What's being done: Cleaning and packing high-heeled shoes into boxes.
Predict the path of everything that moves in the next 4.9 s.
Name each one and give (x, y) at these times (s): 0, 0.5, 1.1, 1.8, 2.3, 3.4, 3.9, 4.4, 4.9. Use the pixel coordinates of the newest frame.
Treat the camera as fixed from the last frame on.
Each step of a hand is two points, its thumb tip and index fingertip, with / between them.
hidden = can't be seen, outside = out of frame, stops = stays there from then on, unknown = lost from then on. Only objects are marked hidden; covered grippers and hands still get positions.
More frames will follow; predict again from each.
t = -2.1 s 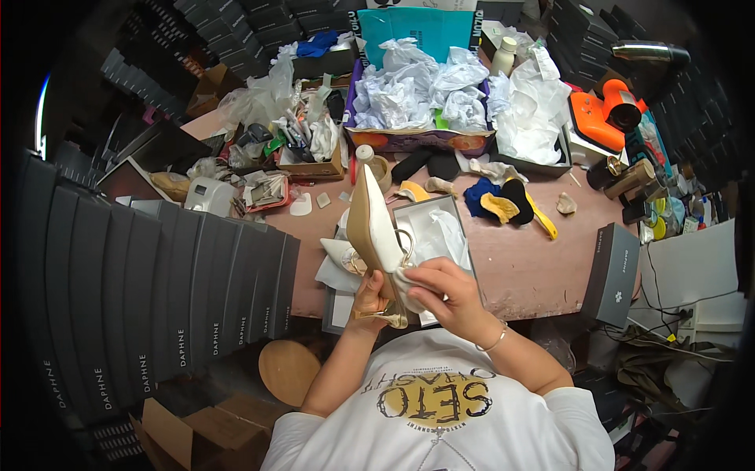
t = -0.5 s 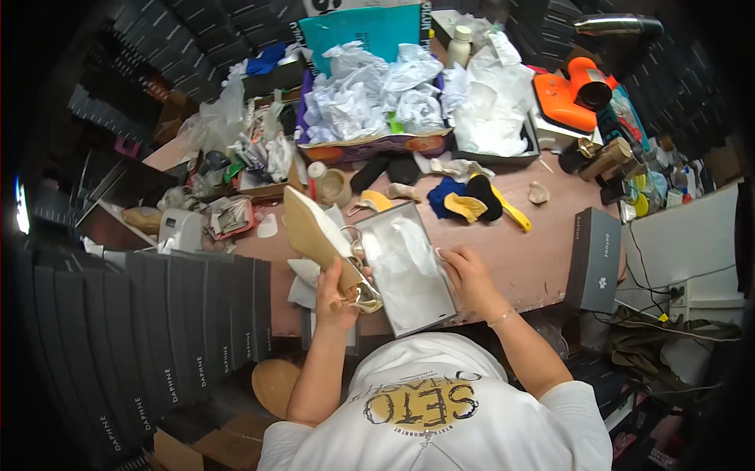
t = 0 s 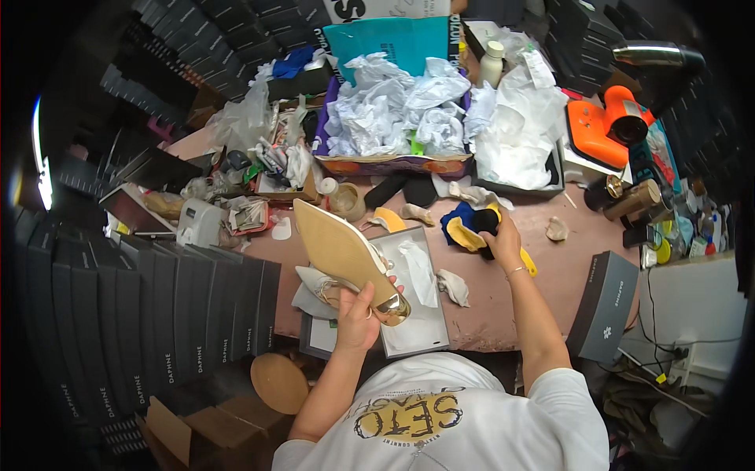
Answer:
white slingback high-heeled shoe: (347, 257) (345, 256) (326, 259) (403, 288) (401, 282) (390, 300) (396, 290) (400, 315) (363, 335)
white slingback high-heeled shoe: (321, 286) (321, 286) (321, 286) (321, 286) (325, 286) (545, 296) (546, 294) (483, 319) (398, 329)
black and yellow polishing mitt: (475, 230) (460, 253) (401, 318) (485, 253) stops
left hand: (369, 282)/(366, 261) (355, 279)/(359, 259) (345, 280)/(339, 259) (339, 314)/(341, 306) (345, 343)/(352, 338) (393, 307)/(380, 300) (405, 293)/(397, 289) (383, 336)/(407, 341) (369, 349)/(374, 359)
right hand: (484, 233)/(495, 215) (466, 265)/(459, 236) (415, 333)/(397, 315) (410, 298)/(408, 295) (349, 302)/(334, 288) (532, 326)/(553, 299) (531, 324)/(556, 298) (504, 358)/(479, 339) (430, 357)/(398, 352)

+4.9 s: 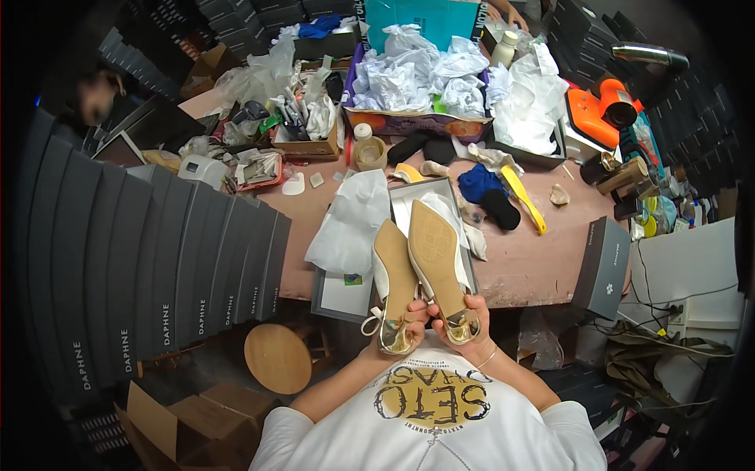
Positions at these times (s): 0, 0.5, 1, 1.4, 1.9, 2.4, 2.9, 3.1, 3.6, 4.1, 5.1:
white slingback high-heeled shoe: (394, 280) (416, 269) (447, 255) (464, 236) (509, 247) (462, 253) (494, 293) (517, 261) (531, 246) (461, 277) (460, 237)
white slingback high-heeled shoe: (439, 264) (467, 255) (566, 241) (553, 258) stops
white translucent shoe bag: (348, 224) (348, 224) (348, 224) (348, 224) (377, 183) (411, 227) (427, 212) (453, 223) (428, 249) (416, 218) (475, 252)
left hand: (402, 294)/(410, 303) (423, 285)/(429, 294) (443, 272)/(465, 269) (458, 277)/(446, 259) (354, 189)/(358, 175) (423, 275)/(406, 257) (436, 261)/(431, 248) (481, 274)/(480, 258) (468, 262)/(459, 241) (411, 255)/(415, 236) (443, 316)/(446, 272)
right hand: (469, 295)/(437, 291) (490, 284)/(460, 280) (551, 274)/(560, 258) (458, 304)/(474, 247) (513, 298)/(504, 269) (474, 287)/(466, 260) (528, 314)/(496, 278) (510, 283)/(502, 257) (532, 250)/(515, 243) (485, 272)/(458, 273) (477, 252)/(454, 236)

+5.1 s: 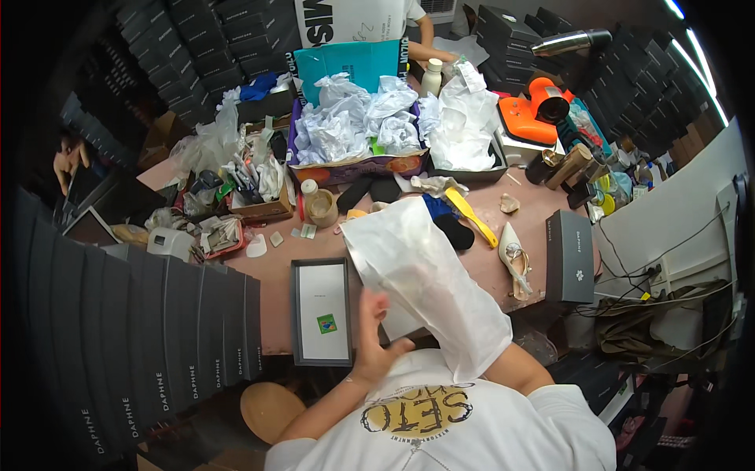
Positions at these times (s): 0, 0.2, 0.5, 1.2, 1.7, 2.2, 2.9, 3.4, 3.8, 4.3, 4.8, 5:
white slingback high-heeled shoe: (514, 259) (514, 259) (514, 259) (514, 259) (514, 259) (513, 256) (402, 323) (369, 332) (377, 313) (386, 285) hidden hidden
white translucent shoe bag: (425, 280) (364, 284) (387, 271) (377, 281) (378, 279) (387, 275) stops
white translucent shoe bag: hidden hidden hidden (231, 230) (273, 264) (301, 282) (317, 297) (341, 295) (349, 281) (381, 287) (335, 312) (352, 318)
left hand: (412, 344)/(406, 304) (342, 297)/(353, 286) (397, 332)/(384, 310) (219, 303)/(208, 294) (238, 328)/(245, 324) (300, 300)/(302, 278) (342, 315)/(346, 291) (348, 336)/(340, 317) (354, 333)/(353, 327) (415, 355)/(415, 350) (330, 330)/(325, 315) (320, 348)/(306, 309)
right hand: (430, 279)/(407, 269) (370, 317)/(363, 293) (434, 308)/(418, 297) (383, 314)/(390, 288) (393, 288)/(395, 284) (506, 281)/(521, 255) (433, 326)/(415, 337) (374, 330)/(366, 325) (363, 299)/(353, 293) (371, 270)/(356, 264) (352, 352)/(338, 338) (410, 343)/(389, 324)

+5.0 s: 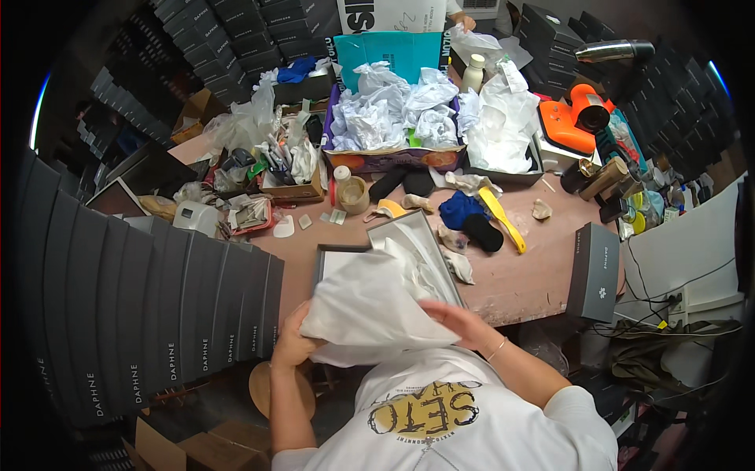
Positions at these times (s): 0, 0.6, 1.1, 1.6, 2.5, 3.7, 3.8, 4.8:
white translucent shoe bag: (372, 309) (477, 299) (414, 268) (417, 275) hidden hidden hidden hidden
gray shoebox base: (415, 259) (415, 259) (415, 259) (415, 259) (594, 272) hidden hidden (593, 267)
gray shoebox lid: (334, 264) (334, 264) (334, 264) (347, 282) (598, 272) (619, 260) stops
gray shoebox base: hidden hidden hidden hidden hidden (78, 239) (78, 239) (346, 343)
gray shoebox lid: hidden hidden hidden hidden hidden (37, 200) (37, 200) (346, 316)
left hand: (335, 335)/(326, 295) (461, 276)/(462, 256) (406, 298)/(406, 289) (365, 329)/(369, 330) (514, 325)/(518, 294) (479, 288)/(474, 282) (464, 307)/(460, 300) (279, 356)/(318, 319)
right hand: (426, 340)/(407, 319) (490, 303)/(494, 275) (400, 260)/(394, 244) (449, 276)/(456, 249) (610, 289)/(602, 280) (566, 220)/(571, 191) (494, 220)/(489, 181) (447, 407)/(451, 404)

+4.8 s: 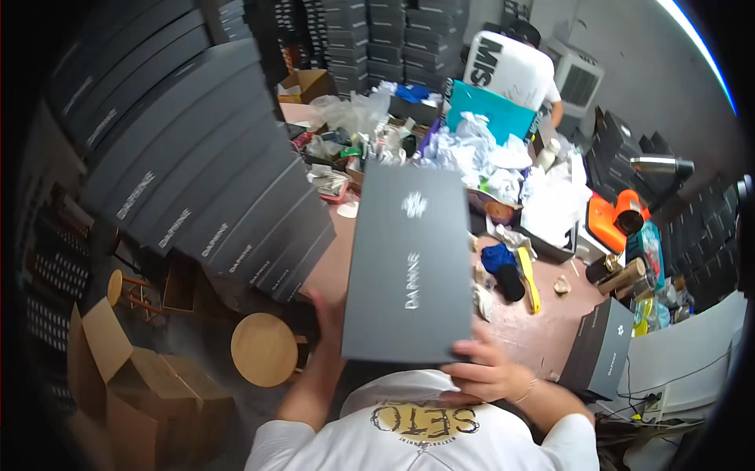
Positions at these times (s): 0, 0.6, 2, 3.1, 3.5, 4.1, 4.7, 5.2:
gray shoebox base: (405, 277) (432, 291) (438, 277) stops
gray shoebox lid: (409, 261) (434, 276) (368, 262) stops
white translucent shoe bag: hidden hidden (434, 274) (403, 289) (394, 273) (388, 263) (417, 254) (404, 237)
white slingback high-heeled shoe: hidden hidden hidden hidden hidden (402, 309) (438, 310) (451, 296)
left hand: (316, 288)/(365, 274) (393, 296)/(400, 303) (417, 316)/(428, 295) (398, 276)/(410, 272) (378, 255)/(397, 261) (373, 256)/(391, 259) (368, 225)/(381, 224) (343, 205)/(356, 206)
right hand: (447, 384)/(454, 377) (464, 310)/(459, 316) (456, 285)/(457, 273) (431, 278)/(432, 276) (430, 282)/(442, 266) (424, 281)/(435, 276) (443, 298)/(444, 287) (433, 305)/(437, 288)

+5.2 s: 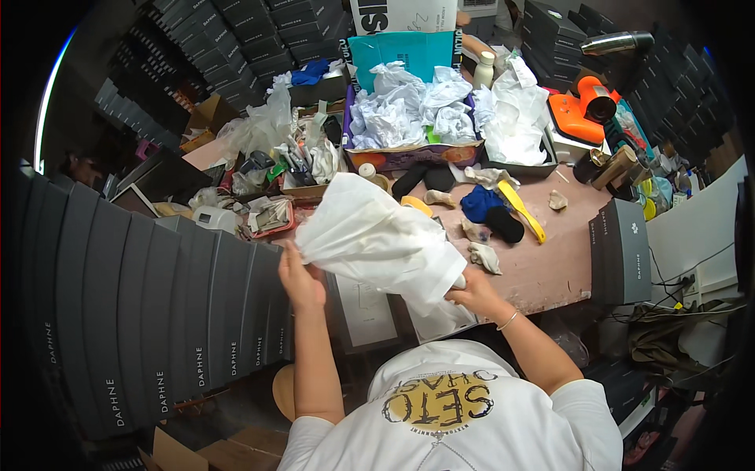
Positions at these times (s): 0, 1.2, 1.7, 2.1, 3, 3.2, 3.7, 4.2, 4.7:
white slingback high-heeled shoe: (455, 281) (413, 301) (391, 288) (398, 296) (400, 306) (398, 311) (395, 300) (397, 300) (413, 291)
crumpled paper stuffing ball: hidden (413, 296) (430, 259) (430, 259) (430, 259) (430, 259) (431, 260) (415, 270) (414, 281)
left hand: (298, 244)/(312, 235) (412, 328)/(404, 293) (402, 317)/(389, 294) (380, 297)/(398, 291) (375, 268)/(384, 265) (379, 275)/(386, 270) (393, 311)/(400, 301) (407, 322)/(388, 297) (414, 313)/(400, 284)
right hand: (441, 299)/(437, 278) (424, 306)/(423, 285) (414, 293)/(412, 269) (373, 284)/(378, 285) (382, 325)/(400, 312) (397, 349)/(393, 330) (435, 253)/(432, 242) (418, 281)/(413, 259) (421, 291)/(419, 280)

